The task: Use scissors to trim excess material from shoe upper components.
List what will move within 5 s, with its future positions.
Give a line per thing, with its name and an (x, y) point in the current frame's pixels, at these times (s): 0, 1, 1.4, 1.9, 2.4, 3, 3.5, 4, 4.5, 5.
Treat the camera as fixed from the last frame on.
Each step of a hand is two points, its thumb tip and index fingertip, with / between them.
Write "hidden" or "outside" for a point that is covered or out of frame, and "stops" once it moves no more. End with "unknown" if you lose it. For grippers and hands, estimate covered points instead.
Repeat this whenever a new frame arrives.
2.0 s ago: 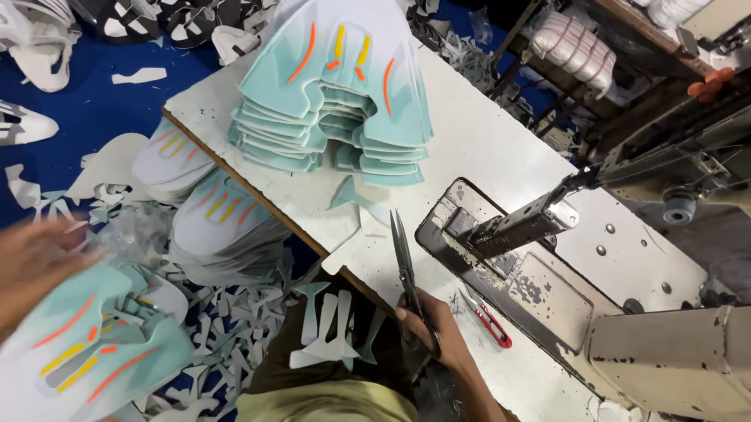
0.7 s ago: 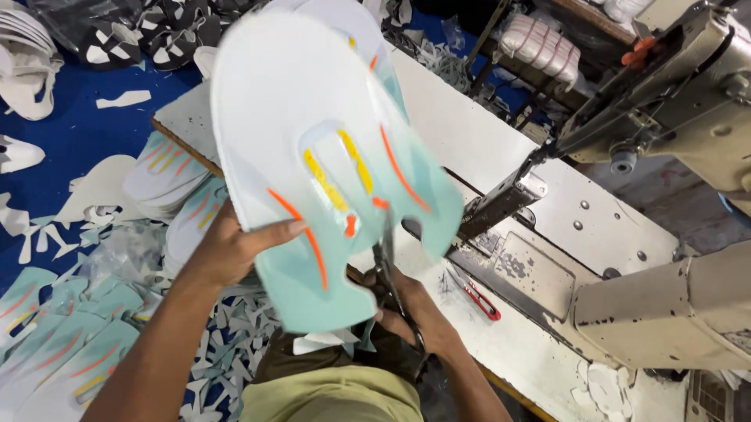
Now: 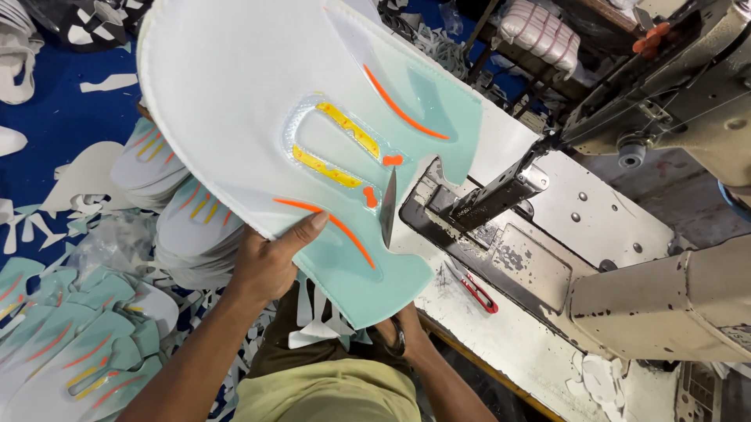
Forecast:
large black scissors: (387, 229) (383, 241) (393, 262) (388, 266) (380, 272) (377, 271) (375, 258) (378, 243) (376, 221) (370, 193)
white and mint shoe upper: (331, 147) (334, 159) (359, 169) (373, 185) (371, 196) (367, 211) (366, 213) (366, 224) stops
left hand: (317, 220)/(319, 203) (315, 227)/(319, 209) (316, 224)/(319, 202) (320, 227)/(325, 201) (315, 232)/(323, 191) (313, 248)/(326, 212) (313, 252)/(330, 217) (338, 218)/(339, 183) (340, 214)/(342, 181) (334, 224)/(334, 191)
right hand: (375, 302)/(374, 287) (379, 291)/(374, 289) (386, 315)/(382, 297) (378, 313)/(378, 307) (371, 318)/(374, 318) (368, 320)/(371, 317) (362, 303)/(361, 296) (363, 300)/(355, 256) (360, 287)/(357, 262) (363, 275)/(357, 274)

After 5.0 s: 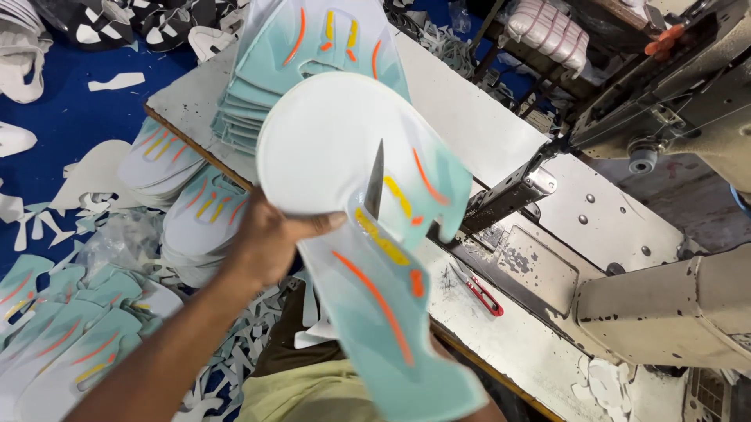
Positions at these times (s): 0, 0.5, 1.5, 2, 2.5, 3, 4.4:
large black scissors: (374, 193) (373, 187) (384, 208) (357, 224) (376, 218) (363, 219) (374, 209)
white and mint shoe upper: (370, 220) (376, 209) (385, 226) (366, 232) (379, 232) (376, 221) (369, 214)
left hand: (339, 225)/(338, 192) (321, 230)/(313, 197) (326, 243)/(318, 220) (284, 229)/(292, 185) (311, 242)/(315, 213) (323, 243)/(320, 217) (328, 238)/(316, 204)
right hand: (367, 275)/(361, 274) (352, 283)/(351, 279) (360, 289)/(349, 291) (371, 319)/(371, 295) (378, 303)/(365, 292) (360, 320)/(357, 301) (402, 288)/(384, 280)

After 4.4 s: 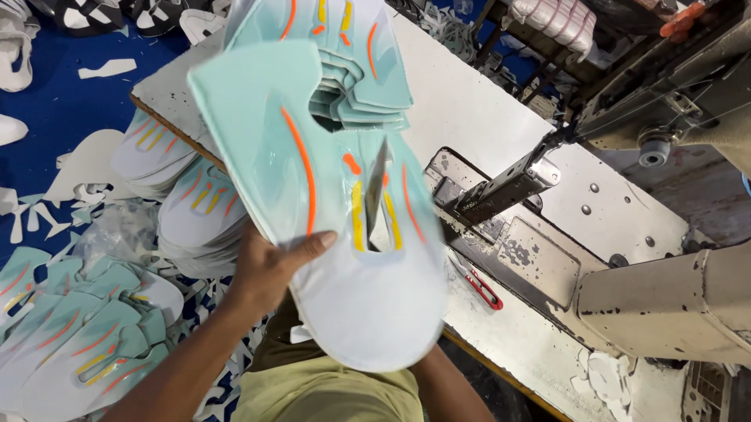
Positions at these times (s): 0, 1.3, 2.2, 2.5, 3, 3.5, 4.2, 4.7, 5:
large black scissors: (375, 199) (369, 210) (365, 268) (371, 274) (371, 256) (391, 237) (382, 231) (383, 225) (384, 221)
white and mint shoe upper: (364, 217) (320, 269) outside (36, 348) stops
white and mint shoe upper: (333, 16) (333, 16) (333, 16) (319, 16) (338, 21) (382, 29) (328, 136) (327, 138) (327, 146)
left hand: (325, 234)/(312, 198) (278, 257)/(282, 194) (76, 217)/(65, 202) (288, 48)/(243, 25) (306, 57)/(261, 20) (316, 131)/(313, 101) (303, 211)/(308, 187) (308, 218)/(313, 201) (312, 226)/(318, 207)
right hand: (403, 280)/(385, 271) (409, 288)/(389, 276) (361, 303)/(360, 303) (370, 314)/(372, 298) (367, 298)/(367, 297) (380, 278)/(372, 260) (370, 315)/(366, 284) (385, 294)/(375, 293) (387, 288)/(379, 292)

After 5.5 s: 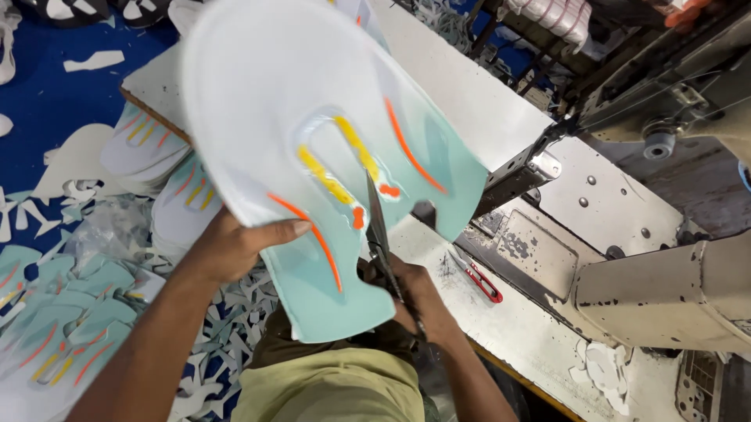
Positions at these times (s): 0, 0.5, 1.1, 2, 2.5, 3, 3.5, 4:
large black scissors: (378, 244) (378, 258) (369, 261) (370, 263) (368, 239) (356, 228) (355, 207) (357, 186)
white and mint shoe upper: (338, 162) (365, 174) (365, 194) (365, 222) (363, 219) (353, 239) (358, 239) (371, 218)
left hand: (299, 225)/(305, 201) (314, 208)/(315, 177) (313, 214)/(315, 174) (320, 241)/(329, 206) (322, 242)/(328, 207) (324, 223)/(325, 194) (312, 203)/(311, 173) (314, 235)/(294, 187)
right hand: (383, 287)/(371, 278) (369, 308)/(373, 305) (357, 312)/(358, 306) (355, 305)/(352, 291) (357, 297)/(347, 280) (350, 293)/(342, 272) (356, 269)/(341, 272) (338, 280)/(337, 287)

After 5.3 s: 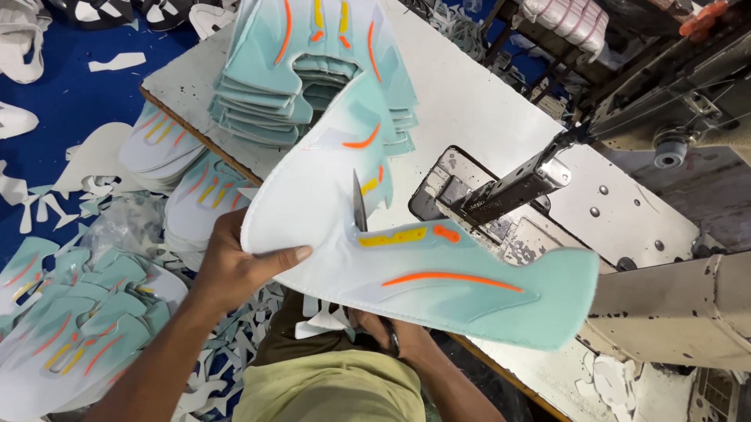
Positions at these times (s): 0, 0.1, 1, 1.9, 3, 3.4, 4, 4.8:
large black scissors: (359, 211) (359, 215) (370, 208) (359, 222) (370, 202) (376, 196) (381, 191) (385, 202)
white and mint shoe upper: (370, 229) (375, 230) (388, 226) (382, 220) (367, 197) (373, 202) (376, 215) (377, 229)
left hand: (303, 251)/(299, 224) (301, 252)/(293, 215) (316, 238)/(314, 210) (331, 239)/(330, 205) (339, 220)/(324, 186) (347, 227)/(333, 195) (349, 242)/(335, 205) (336, 249)/(327, 211)
right hand: (373, 308)/(364, 314) (370, 318)/(361, 311) (363, 303)/(355, 290) (374, 315)/(374, 294) (392, 297)/(392, 277) (403, 297)/(402, 276) (414, 299)/(414, 276) (423, 301)/(423, 277)

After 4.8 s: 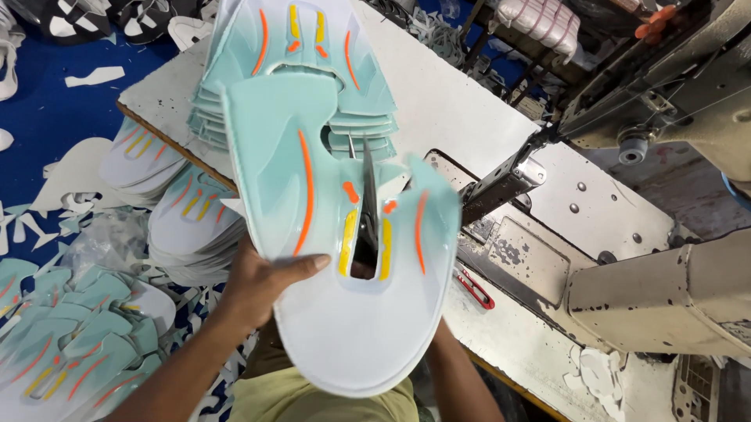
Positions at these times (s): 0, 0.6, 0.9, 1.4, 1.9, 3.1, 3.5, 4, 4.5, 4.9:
large black scissors: (370, 211) (381, 216) (378, 217) (360, 243) (386, 259) (431, 169) (359, 255) (381, 209) (384, 188) (381, 184)
white and mint shoe upper: (358, 240) (337, 269) (334, 267) (320, 272) hidden (33, 323) stops
white and mint shoe upper: (306, 26) (306, 26) (306, 26) (306, 26) (306, 26) (304, 78) (320, 9) (282, 55) (309, 84) (297, 83)
stack of shoe uppers: (340, 111) (340, 111) (340, 111) (340, 111) (340, 111) (295, 154) (202, 177) stops
left hand: (319, 261)/(309, 224) (296, 262)/(297, 216) (294, 260)/(299, 207) (278, 262)/(278, 215) unknown
right hand: (412, 307)/(410, 283) (398, 307)/(397, 279) (392, 312)/(391, 283) (363, 329)/(367, 301) (372, 281)/(374, 277) (398, 187)/(417, 185) (361, 297)/(355, 267) (367, 267)/(363, 234) (360, 272)/(361, 255) (371, 263)/(368, 252)

